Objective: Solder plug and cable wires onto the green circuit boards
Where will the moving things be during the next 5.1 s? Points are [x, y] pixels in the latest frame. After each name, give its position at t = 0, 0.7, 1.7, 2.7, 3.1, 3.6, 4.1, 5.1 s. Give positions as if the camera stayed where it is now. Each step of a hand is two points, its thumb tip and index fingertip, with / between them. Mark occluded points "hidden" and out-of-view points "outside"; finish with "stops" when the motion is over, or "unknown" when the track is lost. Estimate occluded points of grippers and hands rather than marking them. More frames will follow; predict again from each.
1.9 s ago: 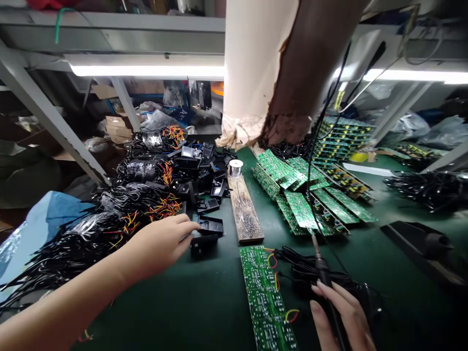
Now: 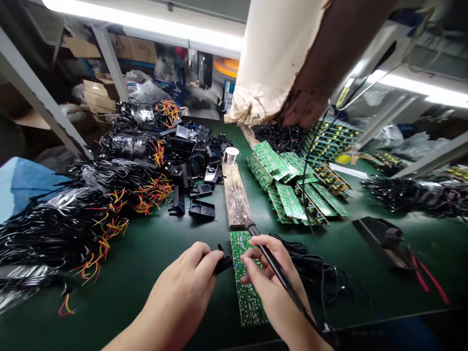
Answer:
black soldering iron: [276, 268] [299, 267] [300, 237] [286, 229] [292, 231] [301, 249] [296, 243] [302, 231]
black plug housing with blue wires: [222, 262] [219, 239] [216, 232] [215, 235] [219, 238] [222, 236] stops
left hand: [206, 269]/[221, 257] [210, 241]/[220, 233] [225, 237]/[223, 245] [224, 238]/[223, 243] [223, 240]/[226, 245] stops
right hand: [248, 256]/[251, 243] [272, 256]/[275, 243] [281, 227]/[275, 227] [268, 220]/[263, 221] [274, 224]/[270, 224] [282, 242]/[278, 245] [276, 238]/[271, 241] [283, 225]/[278, 224]

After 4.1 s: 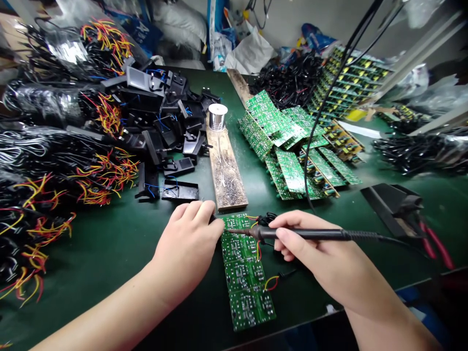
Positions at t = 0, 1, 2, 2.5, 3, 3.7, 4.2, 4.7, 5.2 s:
black soldering iron: [306, 234] [315, 218] [308, 216] [318, 231] [310, 248] [307, 249] [311, 245] [294, 220] [320, 234]
black plug housing with blue wires: [212, 219] [213, 217] [210, 215] [206, 212] hidden hidden hidden hidden [200, 234]
left hand: [207, 228]/[215, 232] [208, 228]/[214, 233] [215, 229]/[213, 233] [215, 223]/[210, 229] [221, 219]/[215, 225] [221, 219]/[214, 225] [220, 218]/[214, 225] [220, 220]/[213, 225] [163, 209]/[162, 208]
right hand: [277, 227]/[270, 229] [287, 210]/[279, 207] [279, 208]/[272, 201] [285, 220]/[277, 212] [280, 236]/[270, 231] [276, 236]/[266, 233] [280, 232]/[271, 228] [266, 211]/[260, 206] [289, 219]/[281, 211]

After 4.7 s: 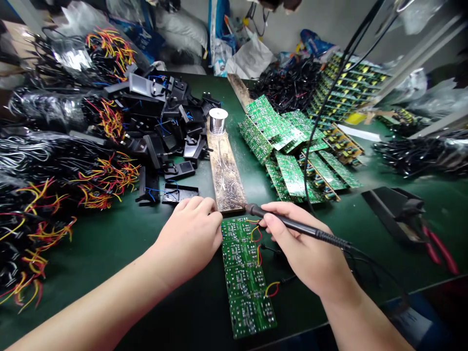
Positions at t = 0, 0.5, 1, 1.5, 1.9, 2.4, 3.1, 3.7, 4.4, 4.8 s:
black soldering iron: [294, 225] [320, 240] [349, 272] [365, 306] [364, 309] [343, 296] [348, 300] [350, 304] [331, 280] [328, 275]
black plug housing with blue wires: [179, 194] [179, 194] [178, 196] outside [177, 280] hidden hidden hidden hidden hidden
left hand: [220, 224]/[214, 230] [163, 213]/[162, 212] [179, 196]/[163, 184] [169, 291]/[185, 290] [183, 271]/[195, 239] [201, 279]/[213, 249] [182, 274]/[194, 271] [214, 265]/[217, 262] [217, 263]/[223, 257] [217, 263]/[223, 256]
right hand: [267, 216]/[260, 210] [289, 224]/[281, 215] [326, 256]/[313, 241] [331, 282]/[316, 261] [331, 286]/[317, 268] [311, 277]/[299, 259] [317, 283]/[304, 264] [317, 285]/[305, 270] [299, 263]/[290, 266] [297, 262]/[287, 265]

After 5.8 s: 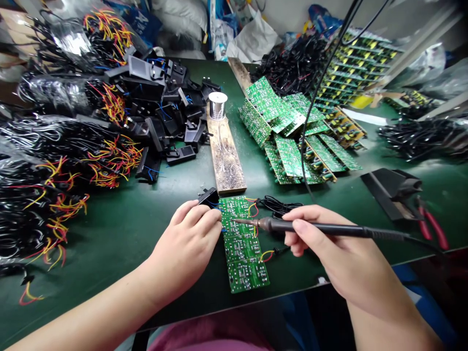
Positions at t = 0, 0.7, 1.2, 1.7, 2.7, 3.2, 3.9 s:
black soldering iron: [322, 229] [326, 233] [331, 242] [317, 245] [311, 248] [313, 248] [327, 243]
right hand: [295, 220]/[286, 221] [300, 222]/[290, 223] [303, 230]/[293, 227] [289, 233]/[280, 231] [283, 236]/[274, 233] [283, 237]/[275, 233] [299, 231]/[291, 224]

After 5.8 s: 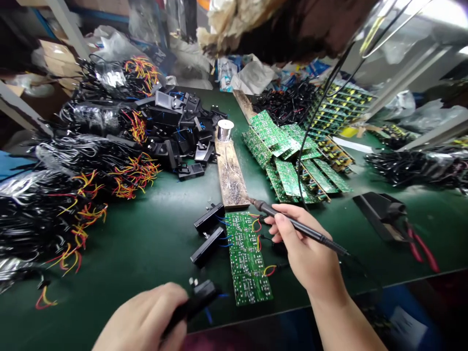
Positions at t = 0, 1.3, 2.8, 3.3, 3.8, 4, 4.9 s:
black soldering iron: [298, 226] [331, 275] [340, 286] [333, 280] [328, 278] [328, 279] [299, 225]
right hand: [277, 217]/[271, 210] [308, 260]/[299, 248] [312, 272]/[301, 264] [302, 269]/[293, 270] [297, 267]/[289, 270] [298, 269]/[289, 271] [277, 216]/[269, 210]

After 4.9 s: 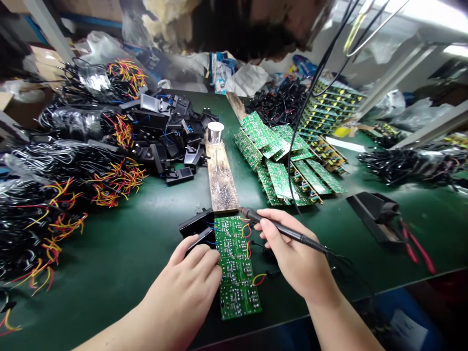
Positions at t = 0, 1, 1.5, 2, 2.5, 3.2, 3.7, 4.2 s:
black soldering iron: [287, 231] [304, 250] [321, 298] [316, 296] [318, 299] [332, 299] [350, 296] [344, 294]
left hand: [216, 280]/[218, 279] [210, 273]/[213, 274] [212, 272]/[214, 274] [213, 270]/[214, 273] [213, 270]/[213, 274] [211, 271]/[212, 272] [217, 269]/[213, 276] [193, 182]/[190, 172]
right hand: [264, 222]/[257, 215] [281, 241]/[273, 230] [292, 284]/[281, 279] [289, 282]/[277, 280] [288, 287]/[277, 282] [299, 283]/[286, 276] [322, 282]/[308, 269] [337, 287]/[321, 272]

